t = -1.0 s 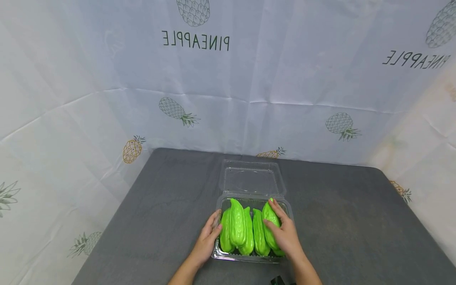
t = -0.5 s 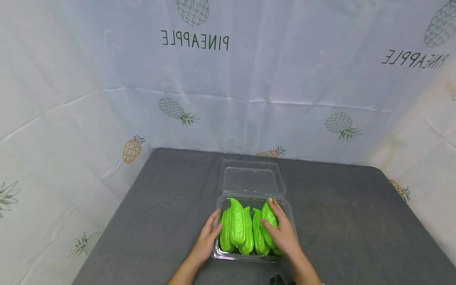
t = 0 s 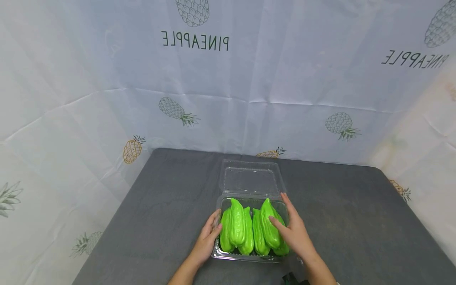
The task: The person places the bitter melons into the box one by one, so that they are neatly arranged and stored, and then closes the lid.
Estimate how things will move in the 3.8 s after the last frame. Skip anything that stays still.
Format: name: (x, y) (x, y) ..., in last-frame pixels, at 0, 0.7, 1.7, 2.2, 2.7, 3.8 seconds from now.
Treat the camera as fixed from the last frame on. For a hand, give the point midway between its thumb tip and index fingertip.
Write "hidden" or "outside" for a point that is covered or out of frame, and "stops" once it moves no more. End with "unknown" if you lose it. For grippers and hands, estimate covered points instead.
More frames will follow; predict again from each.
clear plastic clamshell box lid: (252, 178) (252, 178) (251, 178) (252, 174) (256, 194) (252, 222)
right hand: (276, 206) (309, 177) (282, 176) (283, 169) (299, 204) (293, 241)

